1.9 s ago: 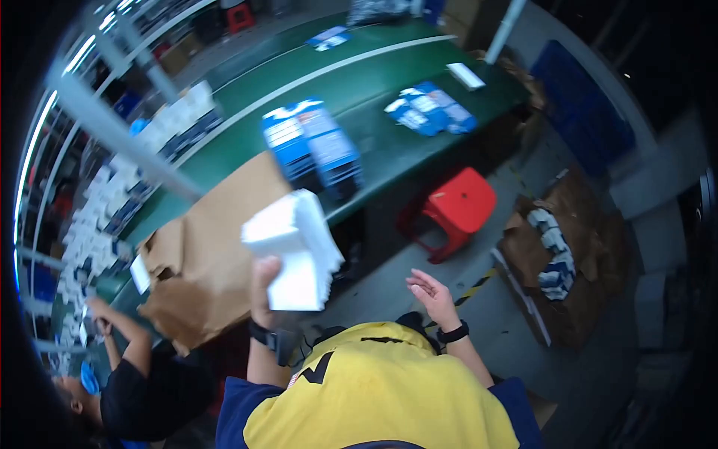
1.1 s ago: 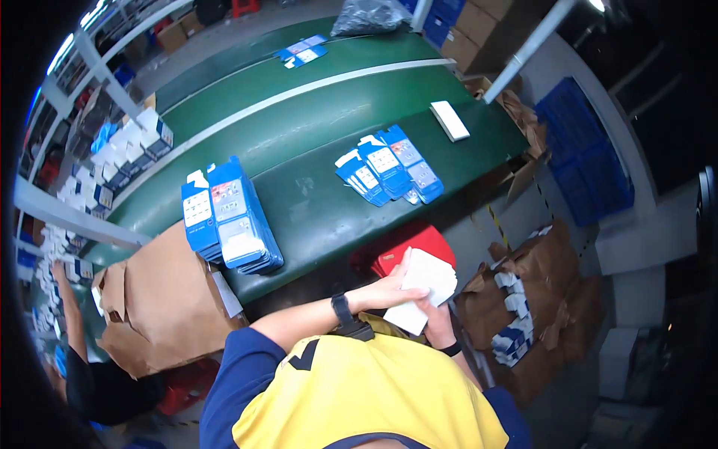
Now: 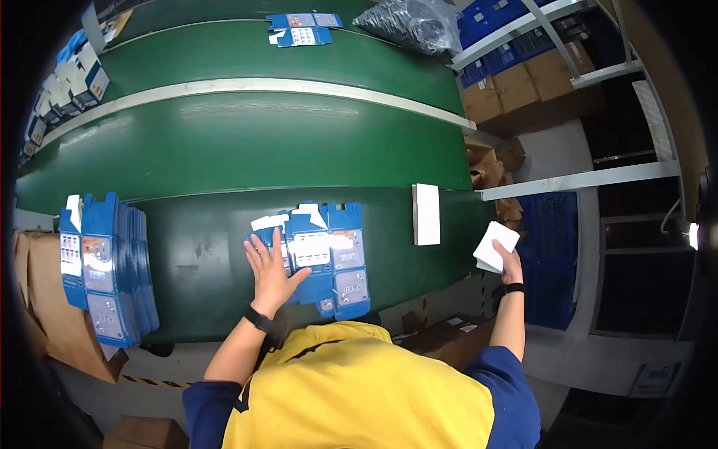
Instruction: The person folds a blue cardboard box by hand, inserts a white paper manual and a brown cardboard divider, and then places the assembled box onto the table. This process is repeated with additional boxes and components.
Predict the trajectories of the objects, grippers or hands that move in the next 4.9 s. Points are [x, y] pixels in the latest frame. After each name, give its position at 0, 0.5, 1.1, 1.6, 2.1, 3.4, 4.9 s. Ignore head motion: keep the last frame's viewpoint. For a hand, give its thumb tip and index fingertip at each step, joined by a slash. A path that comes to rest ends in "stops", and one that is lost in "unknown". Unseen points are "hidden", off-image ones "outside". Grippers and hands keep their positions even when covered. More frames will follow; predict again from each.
stack of white paper manuals: [495, 247] [470, 213] stops
blue printed cardboard box: [329, 256] [329, 256] [329, 256] [329, 256] [329, 256] [333, 259] [387, 320]
left hand: [304, 272]/[272, 233] [299, 268]/[280, 241] [310, 268]/[290, 246] [254, 367]/[254, 365] [251, 385]/[251, 385] [328, 270]/[284, 239] [369, 322]/[379, 314]
right hand: [493, 242]/[495, 237] [476, 205]/[467, 207] [502, 251]/[501, 245] [382, 383]/[387, 377] [421, 385]/[426, 389] [346, 271]/[369, 233] [394, 328]/[405, 274]

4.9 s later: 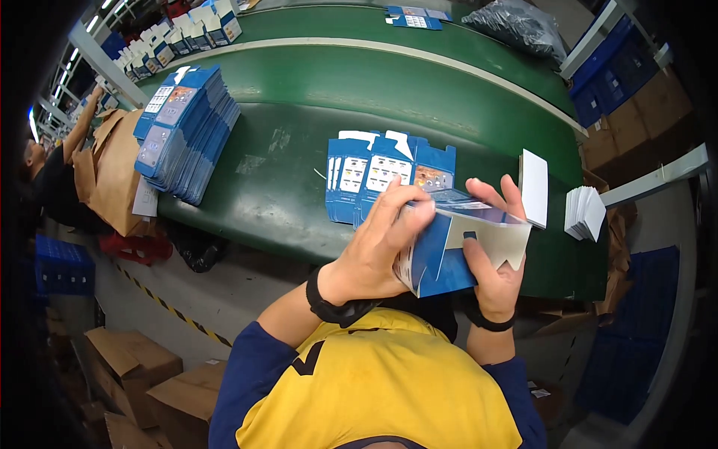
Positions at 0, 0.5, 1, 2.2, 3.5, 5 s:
blue printed cardboard box: [458, 241] [448, 248] [434, 254] [457, 214] [485, 142] [485, 142]
brown and white cardboard divider: [534, 187] [534, 187] [534, 187] [534, 187] [554, 192] [451, 221]
left hand: [432, 261]/[444, 206] [426, 268]/[450, 252] [427, 289]/[450, 259] [416, 257]/[443, 268] [409, 245]/[419, 199] [418, 214]/[423, 193]
right hand: [465, 251]/[494, 180] [471, 242]/[489, 193] [436, 262]/[457, 217] [486, 240]/[472, 178] [544, 239]/[563, 211] [485, 243]/[463, 228]

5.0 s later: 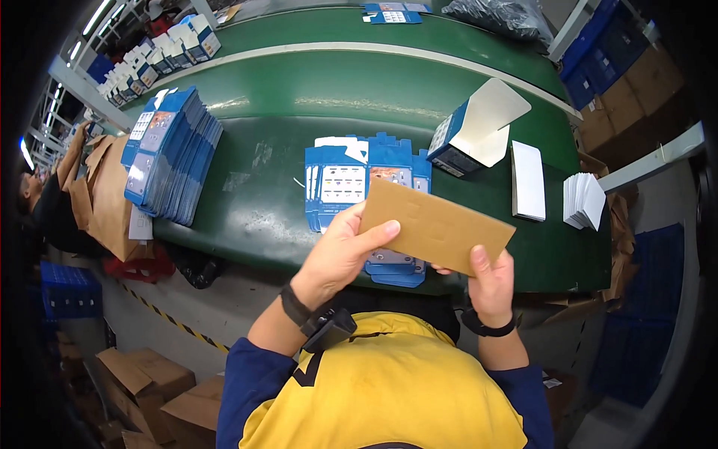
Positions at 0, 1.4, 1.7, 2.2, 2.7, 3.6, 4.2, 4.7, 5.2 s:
brown and white cardboard divider: [435, 227] [402, 229] [397, 222] [394, 223] [413, 245] [446, 259] [449, 259] [444, 263] [442, 251]
left hand: [397, 224]/[404, 200] [376, 225]/[386, 192] [396, 241]/[401, 200] [389, 221]/[390, 190] [385, 234]/[404, 206] [427, 215]/[431, 205] [421, 245]/[427, 236] [399, 231]/[402, 218] [402, 230]/[418, 218]
right hand: [472, 248]/[450, 232] [418, 276]/[425, 234] [416, 266]/[428, 226] [415, 268]/[423, 227] [417, 285]/[441, 232] [479, 240]/[438, 213] [481, 230]/[436, 214] [507, 234]/[475, 220] [581, 230]/[584, 215]

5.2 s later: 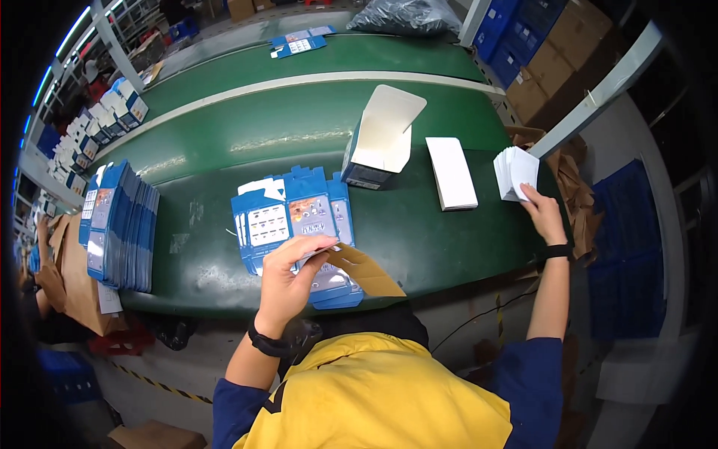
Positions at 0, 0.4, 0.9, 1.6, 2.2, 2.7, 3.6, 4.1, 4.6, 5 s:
brown and white cardboard divider: [357, 267] [370, 270] [373, 271] [348, 215] [357, 259] [355, 258] [304, 249] [312, 255] [319, 239] [322, 247]
white paper manual: hidden hidden [523, 169] [381, 246] [376, 279] [380, 270] [340, 284] [337, 288] [348, 286] [347, 277]
left hand: [323, 256]/[332, 241] [336, 259]/[346, 243] [339, 261]/[350, 246] [326, 245]/[322, 218] [337, 285]/[329, 253] [332, 279]/[324, 254] [314, 269]/[268, 200] [340, 305]/[279, 201] [347, 273]/[279, 200] [338, 282]/[288, 209]
right hand: [523, 201]/[522, 186] [527, 191]/[526, 183] [530, 187]/[531, 185] [410, 266]/[415, 247] [389, 289]/[403, 267] [380, 274]/[402, 257] [350, 296]/[347, 262] [340, 326]/[329, 255] [333, 304]/[326, 228] [339, 295]/[329, 233]

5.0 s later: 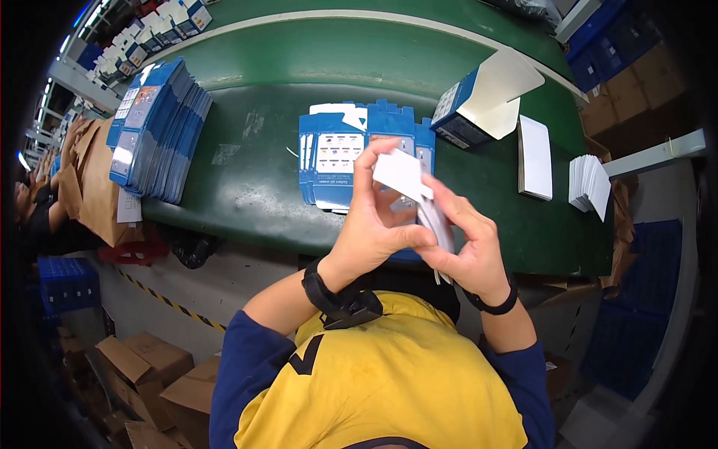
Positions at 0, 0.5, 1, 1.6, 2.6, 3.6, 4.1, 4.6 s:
blue printed cardboard box: [477, 108] [477, 108] [482, 112] [492, 172] stops
brown and white cardboard divider: [416, 193] [460, 215] [534, 181] [588, 140] [567, 142] [498, 170] [489, 173] [488, 172]
white paper manual: [435, 233] [478, 247] [535, 227] [571, 186] [538, 176] hidden hidden hidden
left hand: [429, 238]/[386, 139] [429, 237]/[435, 196] [460, 138]/[468, 60] [462, 207]/[470, 114] [473, 213]/[465, 113] [466, 214]/[476, 139] stops
right hand: [416, 251]/[427, 180] [468, 262]/[468, 212] [531, 228]/[543, 167] [575, 207]/[581, 120] [530, 177]/[574, 123] [496, 200]/[496, 153] [482, 199]/[485, 152] [475, 205]/[483, 152]

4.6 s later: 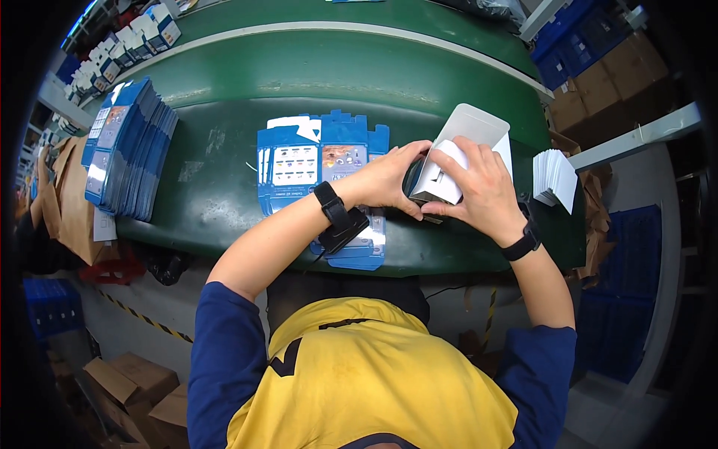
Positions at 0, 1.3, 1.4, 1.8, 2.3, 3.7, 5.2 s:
blue printed cardboard box: [447, 171] [450, 175] [450, 172] [450, 172] [449, 175] [458, 203] [460, 201]
brown and white cardboard divider: [440, 174] [447, 183] [443, 179] [442, 180] [439, 178] [458, 207] [449, 205]
left hand: [420, 218]/[428, 143] [423, 219]/[435, 146] [422, 219]/[435, 144] [421, 220]/[432, 144] [422, 219]/[433, 143] [437, 238]/[442, 172] [431, 237]/[440, 167]
right hand: [430, 208]/[433, 154] [451, 210]/[443, 173] [443, 211]/[438, 172] [435, 213]/[435, 176] [437, 208]/[447, 165] [452, 211]/[475, 184] [451, 224]/[458, 205]

